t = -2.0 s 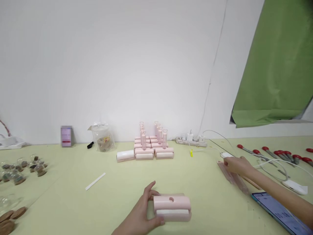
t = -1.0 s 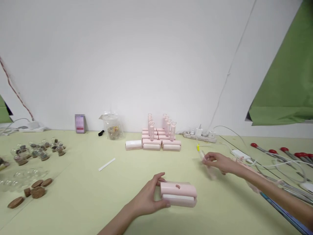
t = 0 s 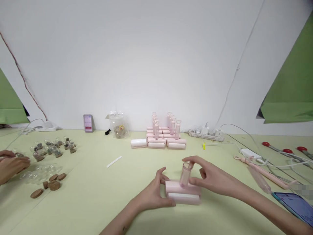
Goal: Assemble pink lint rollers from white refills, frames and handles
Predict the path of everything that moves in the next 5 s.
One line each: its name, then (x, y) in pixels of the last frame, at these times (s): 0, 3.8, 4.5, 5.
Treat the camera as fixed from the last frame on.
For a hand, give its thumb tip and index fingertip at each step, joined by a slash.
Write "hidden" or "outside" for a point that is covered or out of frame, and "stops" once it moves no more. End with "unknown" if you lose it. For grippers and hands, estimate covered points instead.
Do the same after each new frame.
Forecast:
pink roller frame: (183, 188) (158, 145) (161, 145) (161, 145)
white refill roll: (183, 196) (159, 150) hidden hidden
clear pink roller cover: (184, 201) (158, 152) hidden hidden
clear pink handle tube: (185, 175) (158, 136) stops
white refill roll: (139, 142) (135, 144) (178, 167) (182, 171)
clear pink roller cover: (139, 146) (135, 148) (175, 164) (163, 157)
left hand: (175, 209)/(165, 168) (133, 143)/(127, 141) (177, 151)/(170, 156) (159, 142)/(160, 149)
right hand: (189, 173)/(186, 163) (167, 145)/(166, 138) (177, 157)/(167, 159) (176, 159)/(171, 162)

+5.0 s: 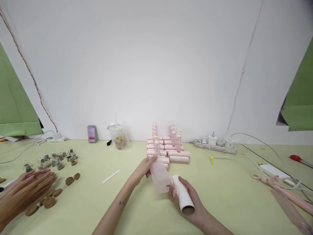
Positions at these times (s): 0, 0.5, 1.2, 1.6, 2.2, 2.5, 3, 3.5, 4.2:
white refill roll: (183, 195) (202, 205) outside (181, 203) (186, 218) (194, 213) (179, 219) (179, 221) (167, 201)
clear pink roller cover: (160, 176) (167, 196) stops
pink roller frame: (292, 198) (292, 198) (292, 198) (292, 198) (292, 198) (292, 198) hidden hidden (175, 215)
left hand: (156, 157)/(158, 165) (165, 204)/(158, 180) (182, 216)/(191, 202) (165, 204)/(164, 181) outside/(188, 218) outside/(177, 191) (179, 195)/(187, 209) (175, 191)/(191, 212) (161, 182)/(166, 179)
right hand: (177, 177)/(171, 181) (188, 184)/(180, 173) outside/(176, 202) (201, 196)/(187, 189) outside/(191, 187) outside/(198, 183) (256, 186)/(253, 189) unknown

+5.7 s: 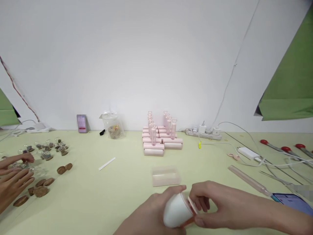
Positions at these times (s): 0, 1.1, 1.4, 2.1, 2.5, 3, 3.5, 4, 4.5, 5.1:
white refill roll: (178, 210) (167, 186) (168, 186) (173, 192) (174, 192) (174, 193) (174, 194) (174, 192) (176, 197) (178, 196)
clear pink roller cover: (165, 176) (173, 193) (173, 194) (173, 196) (174, 196) (174, 198) (174, 198) (174, 197) (177, 202) (178, 200)
pink roller frame: (192, 208) (165, 175) (165, 177) (171, 184) (172, 184) (171, 187) (171, 187) (172, 186) (182, 192) (183, 188)
clear pink handle tube: (248, 180) (248, 180) (248, 180) (248, 180) (215, 171) (175, 172) (173, 170) (174, 173) (178, 174) (178, 176)
pink heart-shaped handle cap: (234, 157) (234, 157) (234, 157) (234, 157) (234, 157) (234, 157) (234, 157) (234, 157) (214, 154) (182, 151)
left hand: outside/(184, 192) (167, 198)/(162, 176) (167, 198)/(162, 178) (163, 186)/(165, 177) (167, 199)/(163, 174) (165, 185)/(168, 179) (167, 201)/(164, 173) (168, 201)/(164, 180) (187, 175)/(175, 149) (174, 163)/(182, 176)
right hand: (202, 225)/(196, 214) (161, 176)/(160, 173) (161, 177)/(161, 174) (219, 163)/(225, 167) (211, 165)/(219, 168) (180, 173)/(178, 166) (177, 172)/(180, 166) (177, 178)/(170, 165) unknown

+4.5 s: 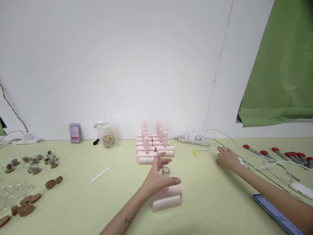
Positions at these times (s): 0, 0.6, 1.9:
pink heart-shaped handle cap: (197, 159) (170, 156) (164, 164)
left hand: (176, 179)/(165, 156) (164, 168)/(172, 182) (158, 159)/(173, 181)

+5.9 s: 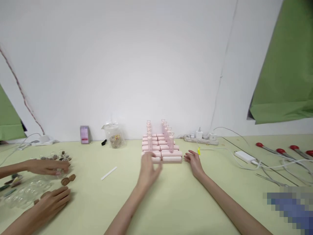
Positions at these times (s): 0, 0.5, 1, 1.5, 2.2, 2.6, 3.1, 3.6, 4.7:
pink roller frame: (154, 153) (150, 156) (153, 166) (155, 176) (162, 190) (172, 207) (175, 214) (176, 207) (164, 200)
white refill roll: (156, 159) (151, 161) (155, 172) (156, 184) (155, 189) (165, 208) (168, 213) (167, 205) (144, 168)
clear pink roller cover: (151, 162) (152, 163) (154, 174) (155, 187) (146, 176) stops
clear pink handle tube: (150, 144) (149, 146) (152, 155) (155, 165) (181, 192) (187, 210) (189, 216) (182, 203) (188, 214)
pink heart-shaped handle cap: (150, 134) (149, 137) (151, 144) (154, 154) (206, 195) hidden hidden hidden hidden
slim metal scissors: (271, 180) hidden hidden hidden hidden (184, 184) (175, 187) (172, 180) (146, 154)
left hand: (161, 164)/(158, 156) (148, 162)/(142, 155) (150, 175)/(145, 164) (151, 189)/(149, 174) (161, 178)/(162, 180) (170, 200)/(168, 190) (174, 203)/(173, 193) (173, 191)/(166, 188) (146, 173)/(144, 165)
right hand: (187, 150)/(187, 149) (199, 148)/(198, 146) (249, 156)/(261, 170) (155, 168)/(157, 165) (202, 189)/(192, 179) (187, 189)/(181, 184) (189, 194)/(182, 195) (194, 197)/(177, 188) (155, 150)/(153, 156)

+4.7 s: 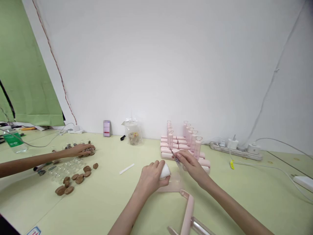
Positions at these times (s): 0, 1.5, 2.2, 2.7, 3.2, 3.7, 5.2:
white refill roll: (163, 171) (161, 177) (160, 174) (161, 174) (161, 176) (160, 175) (172, 173)
slim metal scissors: (177, 159) (178, 175) (178, 175) (181, 174) (179, 178) (184, 176) (213, 153)
left hand: (166, 177)/(165, 169) (161, 180)/(162, 171) (159, 176)/(161, 168) (159, 178)/(160, 169) (158, 179)/(161, 171) (157, 177)/(160, 171) (182, 183)/(175, 168)
right hand: (180, 154)/(176, 160) (182, 175)/(182, 180) (182, 174)/(181, 182) (185, 175)/(190, 188) (185, 179)/(191, 192) (190, 178)/(197, 189) (221, 140)/(215, 139)

